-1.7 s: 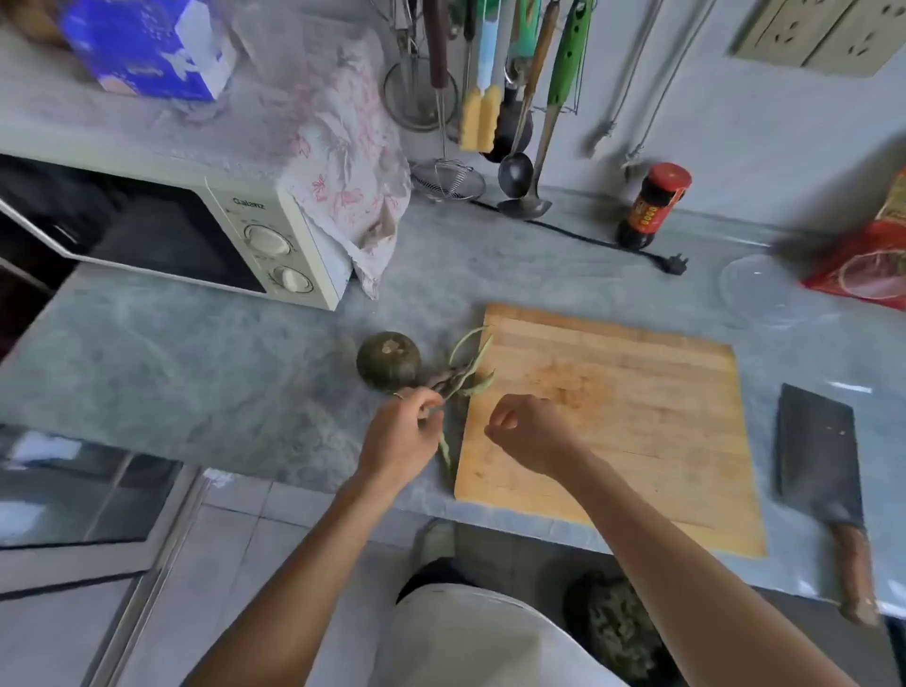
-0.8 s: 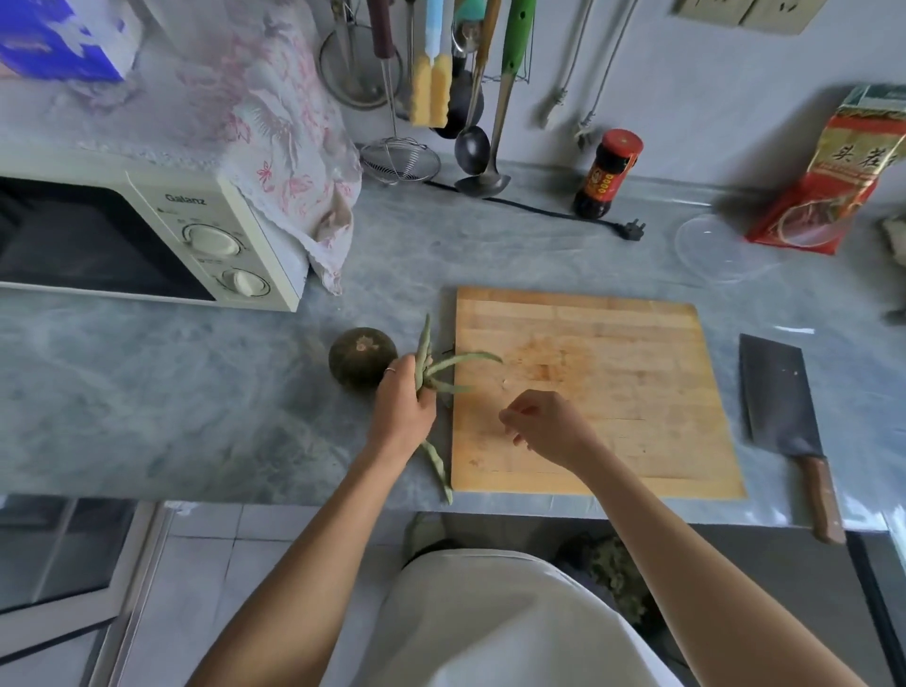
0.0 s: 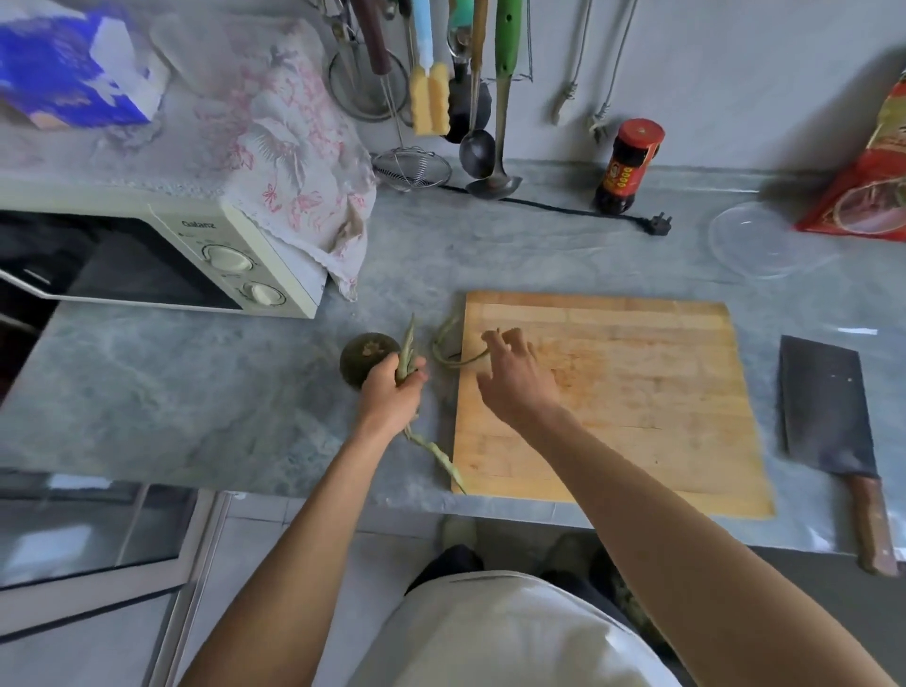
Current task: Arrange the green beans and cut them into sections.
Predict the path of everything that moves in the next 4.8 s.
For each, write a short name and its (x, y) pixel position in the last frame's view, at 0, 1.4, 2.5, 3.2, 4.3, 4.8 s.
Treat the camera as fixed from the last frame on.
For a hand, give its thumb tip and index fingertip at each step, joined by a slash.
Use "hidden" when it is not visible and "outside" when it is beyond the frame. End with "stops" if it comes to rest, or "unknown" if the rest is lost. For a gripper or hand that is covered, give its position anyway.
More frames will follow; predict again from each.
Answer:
bunch of green beans: (408, 385) (351, 404) (447, 325) (465, 309) (663, 385) (654, 391)
small round dark green squash: (367, 358) (396, 357) (542, 365) (543, 363) (560, 368) (546, 354)
left hand: (418, 369)/(424, 363) (383, 351)/(363, 371) (456, 322)/(453, 320) (483, 305)/(466, 316) (675, 366)/(653, 345) (577, 376)/(552, 326)
right hand: (487, 372)/(488, 334) (422, 351)/(436, 360) (557, 343)/(561, 349) (561, 349)/(562, 360) (707, 399)/(703, 395) (675, 366)/(669, 367)

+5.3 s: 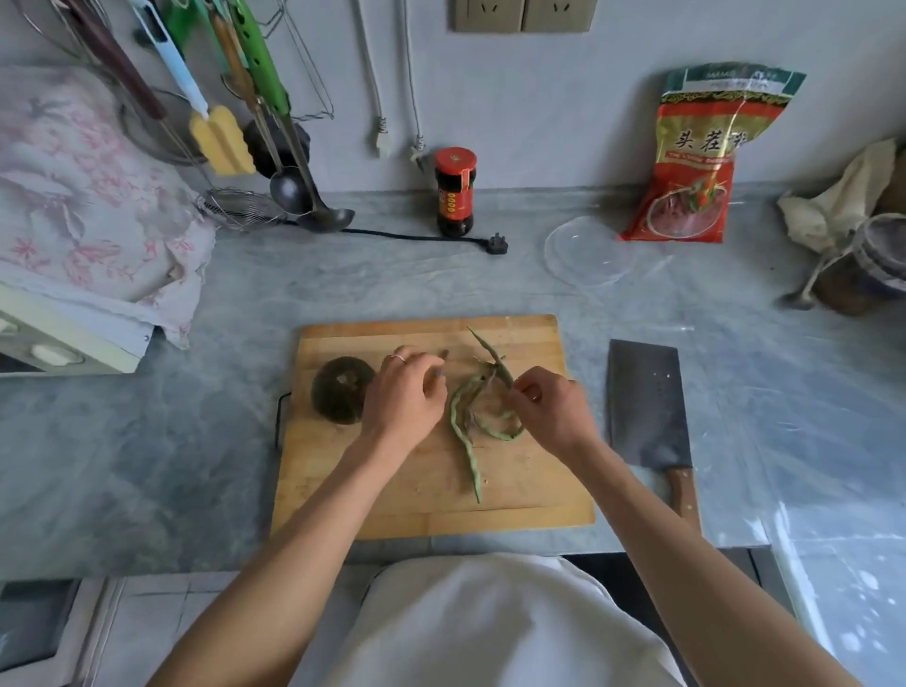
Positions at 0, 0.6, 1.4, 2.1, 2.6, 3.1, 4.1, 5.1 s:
bunch of green beans: (477, 408) (486, 402) (481, 392) (484, 385) (489, 388) (462, 402) (496, 409) (495, 411)
left hand: (440, 376)/(438, 361) (447, 397)/(451, 360) (464, 367)/(461, 357) (473, 381)/(478, 367) (473, 407)/(500, 367) (458, 382)/(463, 378) (493, 405)/(490, 397) (503, 415)/(505, 391)
right hand: (514, 392)/(514, 392) (533, 403)/(541, 408) (517, 405)/(513, 410) (514, 386)/(517, 401) (508, 398)/(508, 407) (519, 394)/(525, 395) (534, 421)/(532, 383) (531, 409)/(519, 398)

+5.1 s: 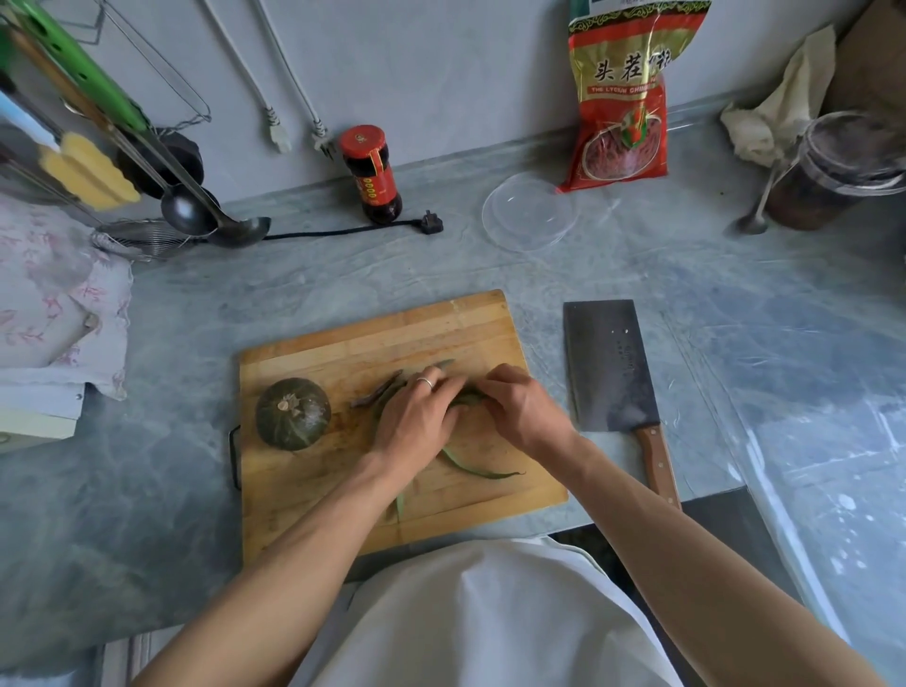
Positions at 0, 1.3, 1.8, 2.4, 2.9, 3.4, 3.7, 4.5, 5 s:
bunch of green beans: (450, 404) (417, 421) (440, 418) (424, 416) (436, 413) stops
left hand: (459, 406)/(457, 380) (420, 408)/(423, 386) (442, 416)/(437, 400) (439, 414)/(433, 395) (431, 423)/(428, 404) (428, 427)/(428, 406) (429, 431)/(425, 401) (430, 427)/(420, 409) (429, 423)/(419, 408)
right hand: (485, 395)/(472, 385) (468, 396)/(453, 397) (482, 399)/(474, 394) (443, 402)/(423, 371) (472, 403)/(448, 395) (433, 395)/(459, 405) (467, 395)/(461, 404) (454, 426)/(436, 402) (449, 367)/(437, 356)

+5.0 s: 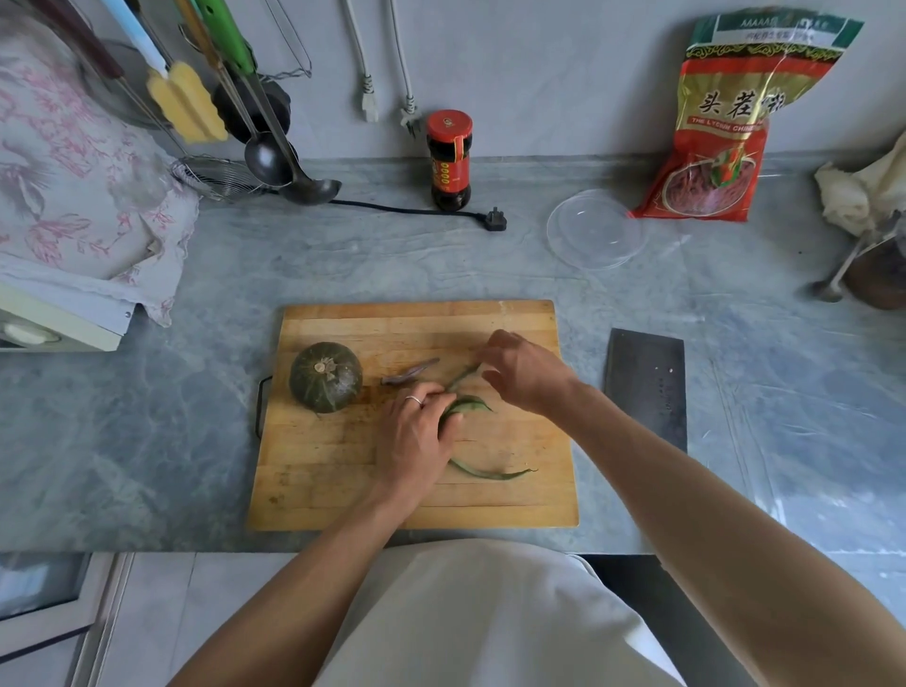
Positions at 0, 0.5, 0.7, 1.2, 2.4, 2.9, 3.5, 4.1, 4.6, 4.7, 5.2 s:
bunch of green beans: (460, 408) (461, 406) (464, 405) (445, 413) (443, 407) (444, 399) (446, 403) (441, 398) (449, 393) (477, 381) (520, 370)
short purplish bean pod: (409, 373) (409, 373) (409, 373) (409, 373) (409, 373) (409, 373) (435, 381) hidden hidden hidden hidden
left hand: (454, 417)/(447, 400) (460, 412)/(453, 399) (459, 414)/(462, 398) (436, 424)/(436, 400) (433, 419)/(428, 406) (431, 417)/(433, 397) (432, 419)/(432, 392) (435, 415)/(437, 393) (453, 399)/(457, 378) (476, 389)/(482, 370) (506, 382)/(512, 362)
right hand: (486, 366)/(476, 353) (478, 404)/(478, 394) (475, 402)/(476, 397) (442, 364)/(427, 351) (460, 381)/(462, 378) (442, 352)/(427, 332) (467, 373)/(454, 373) (443, 399)/(444, 371) (483, 428)/(488, 408) (497, 391)/(504, 380) (601, 403)/(611, 398)

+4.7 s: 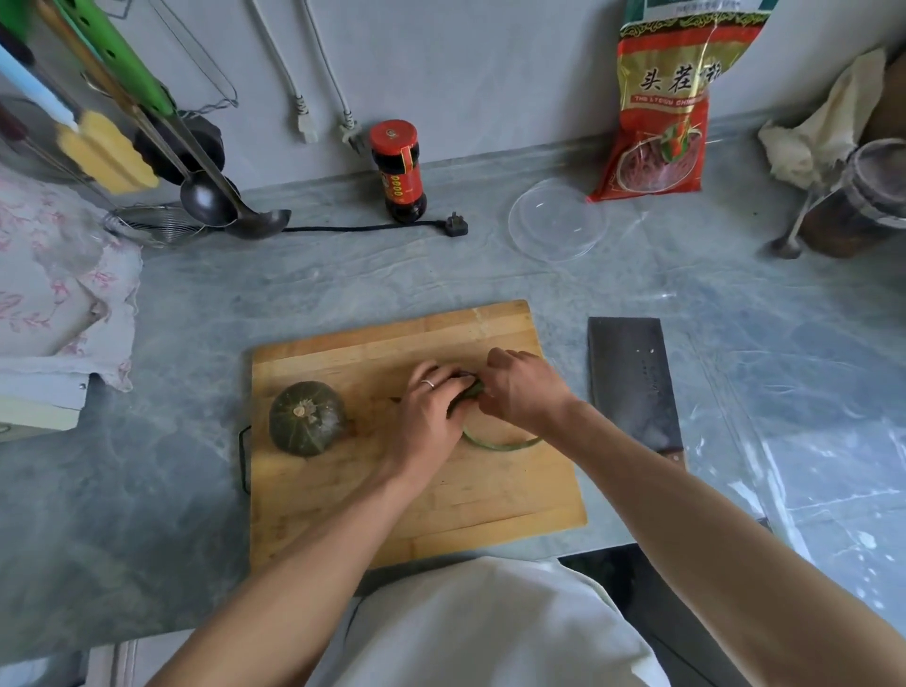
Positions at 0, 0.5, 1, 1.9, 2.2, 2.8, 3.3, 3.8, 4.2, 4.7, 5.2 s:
bunch of green beans: (464, 394) (505, 375) (506, 375) (503, 379) (502, 376) (500, 371) (490, 376) (489, 376) (486, 371) (477, 370) (477, 373)
cleaver with wooden handle: (637, 391) (637, 391) (656, 416) (574, 375) (554, 415) (540, 370) (523, 360) (535, 357) (520, 357) (510, 355) (509, 346)
left hand: (465, 402)/(468, 382) (493, 389)/(497, 368) (492, 390)/(496, 372) (491, 384)/(497, 362) (491, 386)/(494, 364) (488, 384)/(489, 353) (474, 386)/(484, 366) (475, 392)/(483, 368) (480, 379)/(476, 358) (483, 366)/(482, 365) (479, 376)/(481, 370)
right hand: (487, 400)/(492, 387) (591, 396)/(599, 389) (673, 482)/(678, 461) (572, 415)/(585, 426) (546, 464)/(559, 483) (547, 422)/(559, 431) (539, 413)/(549, 418) (543, 411)/(550, 413) (531, 406)/(539, 407) (525, 408)/(529, 417) (517, 402)/(520, 420)

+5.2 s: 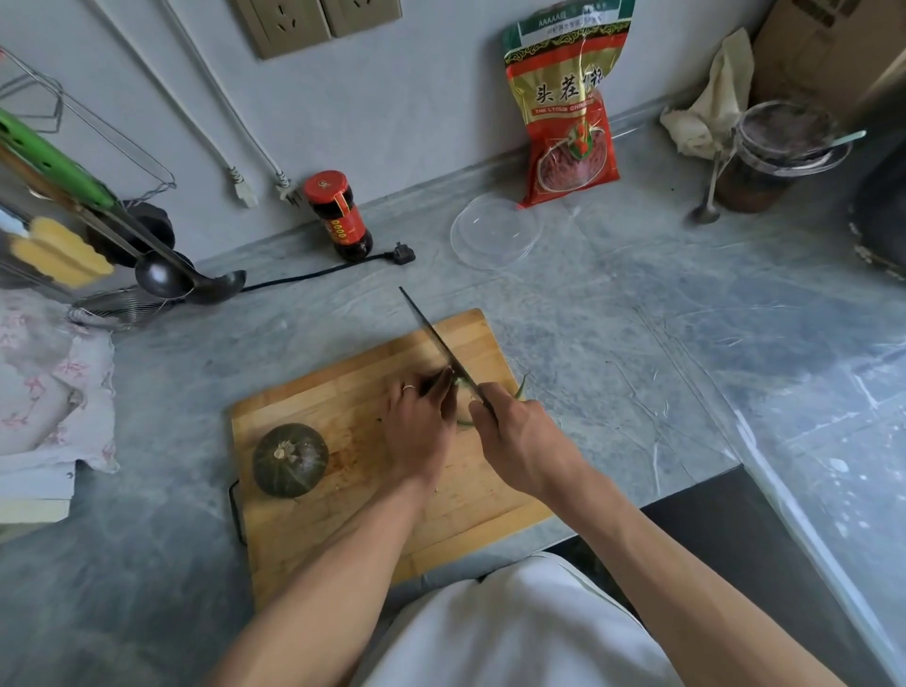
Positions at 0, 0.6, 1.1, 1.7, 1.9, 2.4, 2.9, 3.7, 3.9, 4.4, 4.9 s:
bunch of green beans: (444, 385) (446, 385) (444, 398) (434, 401) (439, 406) (436, 403) (434, 409) (434, 408) (434, 410) (433, 413) (434, 420)
cleaver with wooden handle: (444, 348) (432, 344) (444, 352) (420, 348) (431, 352) (427, 359) (417, 366) (413, 377) (409, 378) (406, 370) (421, 374)
left hand: (446, 388)/(448, 382) (450, 386)/(453, 381) (453, 395)/(456, 387) (436, 409)/(441, 394) (441, 407)/(433, 411) (435, 414)/(441, 406) (431, 402)/(441, 403) (426, 407)/(440, 409) (426, 409)/(438, 414) (433, 409)/(444, 410) (431, 410)/(440, 407)
right hand: (475, 401)/(484, 418) (468, 389)/(479, 422) (478, 399)/(489, 435) (453, 395)/(462, 431) (463, 387)/(475, 424) (467, 416)/(483, 453) (454, 418)/(469, 459) (448, 436)/(465, 469) (444, 435)/(462, 470) (437, 420)/(452, 457) (447, 416)/(455, 457)

